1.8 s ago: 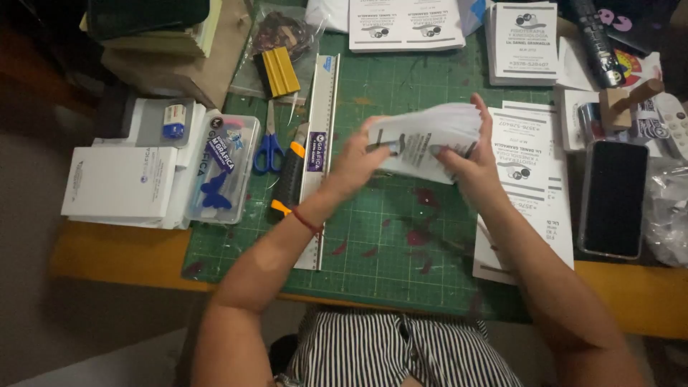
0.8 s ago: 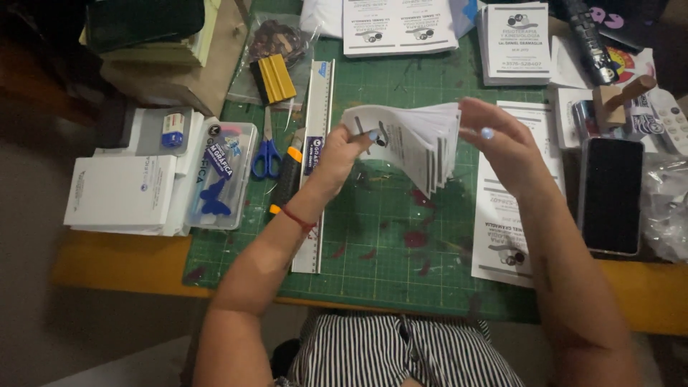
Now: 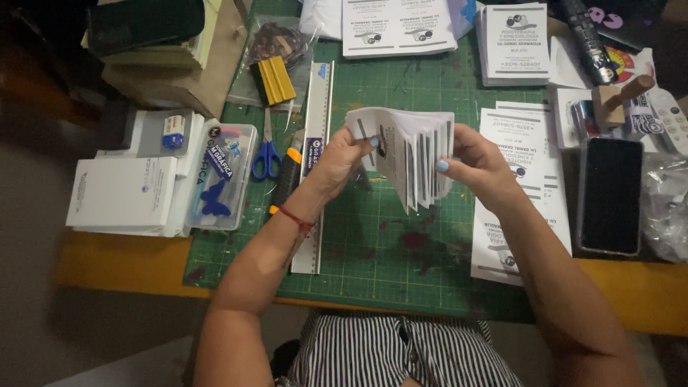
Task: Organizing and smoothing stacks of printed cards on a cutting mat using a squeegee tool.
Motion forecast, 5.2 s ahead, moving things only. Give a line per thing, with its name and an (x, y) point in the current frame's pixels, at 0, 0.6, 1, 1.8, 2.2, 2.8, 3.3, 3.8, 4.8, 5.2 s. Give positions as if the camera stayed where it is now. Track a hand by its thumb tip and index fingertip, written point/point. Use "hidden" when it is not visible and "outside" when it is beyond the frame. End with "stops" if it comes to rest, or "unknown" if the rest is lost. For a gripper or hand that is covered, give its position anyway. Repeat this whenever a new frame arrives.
stack of printed white cards: (406, 151) (410, 152) (412, 155) (403, 159) (411, 153) (406, 165) (402, 180) (406, 182) (396, 186) (396, 186)
stack of printed white cards: hidden hidden (471, 130) (432, 81) (426, 85) stops
yellow squeegee with black edge: (274, 82) (274, 82) (274, 82) (274, 82) (274, 82) (274, 82) (274, 82) (274, 82) (271, 82) (335, 121)
left hand: (382, 140)/(382, 126) (386, 144)/(386, 128) (389, 153)/(388, 139) (378, 152)/(382, 135) (384, 149)/(384, 130) (372, 168)/(372, 125) (366, 185)/(366, 133) (371, 181)/(421, 160) (396, 190)/(403, 193) (385, 177)/(402, 166)
right hand: (433, 169)/(423, 137) (441, 157)/(438, 120) (459, 147)/(464, 126) (459, 75)/(464, 58) (470, 106)/(470, 95) (451, 142)/(444, 126) (440, 160)/(438, 149) (446, 156)/(436, 147) (265, 62)/(278, 63) (387, 81)/(387, 76)

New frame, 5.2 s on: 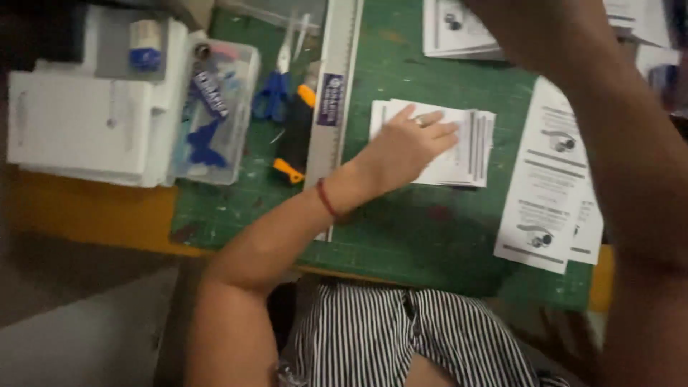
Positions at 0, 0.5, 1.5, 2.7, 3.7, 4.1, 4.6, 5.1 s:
yellow squeegee with black edge: (392, 68) (507, 168) (497, 190) (514, 165) (510, 125) (531, 121) (506, 125) (573, 120)
left hand: (436, 147)/(459, 138) (448, 162)/(476, 160) (481, 150)/(511, 141) (477, 201)/(498, 181) (473, 206)/(491, 188) (477, 209)/(501, 186) (474, 213)/(494, 195) (498, 212)/(521, 173)
right hand: (483, 28)/(483, 21) (524, 171)/(515, 162) (519, 192)/(504, 182) (525, 178)/(531, 161) (518, 128)/(532, 122) (537, 128)/(561, 127) (521, 127)/(534, 128) (575, 128)/(600, 117)

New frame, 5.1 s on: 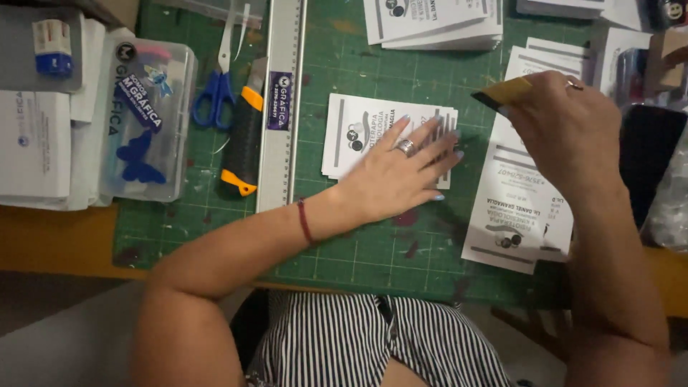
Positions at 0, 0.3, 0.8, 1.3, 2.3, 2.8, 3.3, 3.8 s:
yellow squeegee with black edge: (505, 94) (505, 98) (453, 127) (445, 109) (431, 133) (440, 175) (441, 205) (433, 131)
left hand: (440, 198)/(459, 155) (435, 197)/(449, 155) (441, 212)/(448, 180) (437, 208)/(445, 180) (419, 114)/(454, 110) (411, 121)/(455, 110) (418, 122)/(451, 111) (419, 120)/(449, 110)
right hand: (510, 101)/(532, 87) (507, 104)/(536, 104) (473, 129)/(463, 120) (467, 116)/(460, 106) (450, 134)/(431, 120) (464, 180)/(435, 166) (473, 210)/(441, 190) (448, 135)/(437, 119)

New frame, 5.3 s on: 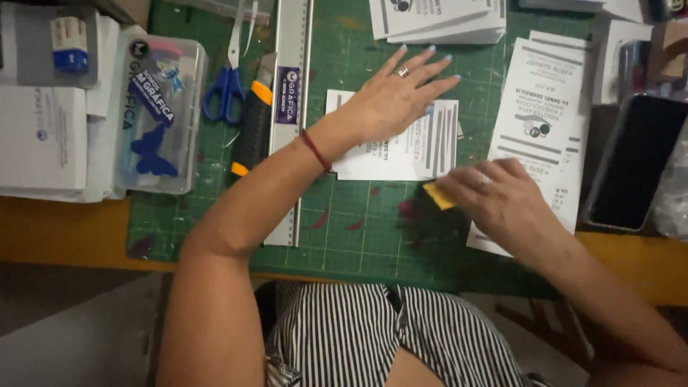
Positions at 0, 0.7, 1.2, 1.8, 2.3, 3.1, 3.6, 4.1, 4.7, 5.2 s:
fanned bunch of printed white cards: hidden hidden hidden outside outside outside (421, 92) (389, 136) stops
yellow squeegee with black edge: (441, 195) (459, 112) (564, 52) (549, 57) (540, 58) (552, 44) (572, 39) (514, 103) (491, 121) (497, 122)
left hand: (429, 107)/(457, 78) (420, 161)/(436, 60) (444, 122)/(448, 29) (463, 50)/outside (466, 49)/outside (454, 10)/outside (429, 108)/(470, 85) (406, 154)/(425, 129) (408, 157)/(430, 132) (406, 157)/(430, 134)
right hand: (474, 203)/(434, 180) (463, 119)/(465, 106) (571, 50)/(580, 18) (558, 42)/outside (551, 43)/outside (565, 31)/outside (585, 22)/outside (522, 88)/(514, 45) (495, 113)/(486, 68) (497, 111)/(493, 67)

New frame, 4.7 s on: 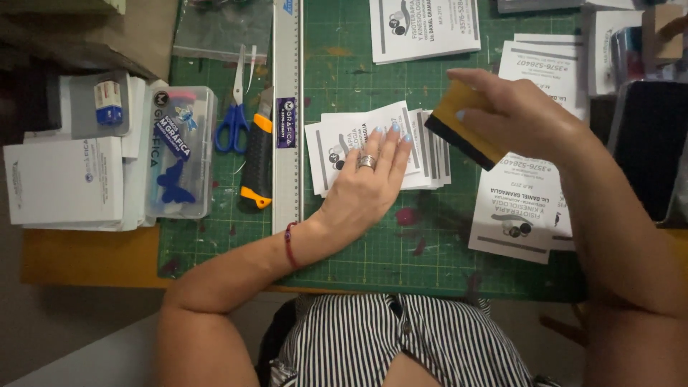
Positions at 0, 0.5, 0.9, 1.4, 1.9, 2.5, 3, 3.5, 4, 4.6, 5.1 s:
yellow squeegee with black edge: (467, 125) (471, 124) (472, 124) (459, 119) (460, 152) (448, 126) (417, 131) (408, 79) (412, 138) (405, 153) (410, 194)
left hand: (391, 167)/(408, 141) (389, 167)/(408, 143) (388, 166)/(406, 143) (390, 169)/(411, 150) (387, 167)/(407, 144) (386, 170)/(403, 157) (395, 176)/(398, 165) (386, 174)/(399, 160) (371, 153)/(379, 160) (384, 137)/(422, 133) (382, 139)/(419, 131)
right hand: (466, 116)/(456, 76) (467, 115)/(462, 74) (467, 117)/(463, 74) (458, 113)/(453, 66) (452, 141)/(442, 101) (455, 133)/(443, 81) (421, 144)/(430, 124) (416, 94)/(418, 68) (420, 138)/(416, 132) (419, 156)/(399, 138) (437, 197)/(408, 186)

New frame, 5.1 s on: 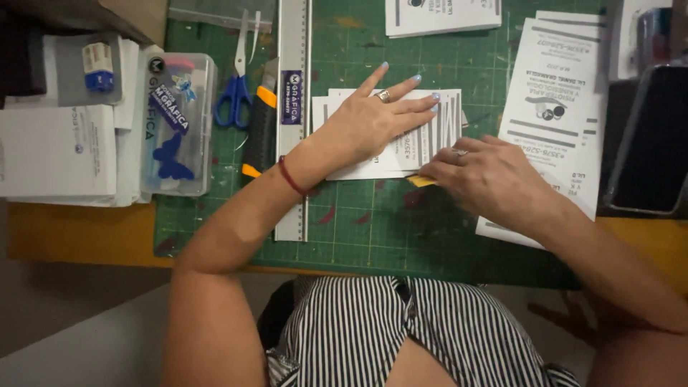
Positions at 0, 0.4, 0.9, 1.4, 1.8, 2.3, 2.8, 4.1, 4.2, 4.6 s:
yellow squeegee with black edge: (423, 180) (465, 160) (489, 116) (447, 123) (440, 166) (480, 132) (471, 127) (463, 131) stops
left hand: (395, 120)/(435, 113) (395, 120)/(433, 113) (409, 154)/(434, 145) (417, 122)/(446, 104) (409, 123)/(444, 104) (413, 129)/(448, 123) (414, 123)/(434, 112) (432, 126)/(441, 94) (430, 125)/(440, 98) (430, 128)/(434, 104)
right hand: (451, 183)/(422, 171) (477, 170)/(459, 154) (502, 119)/(492, 109) (463, 125)/(451, 118) (468, 172)/(438, 158) (495, 140)/(481, 124) (504, 133)/(473, 120) (493, 137)/(463, 118) stops

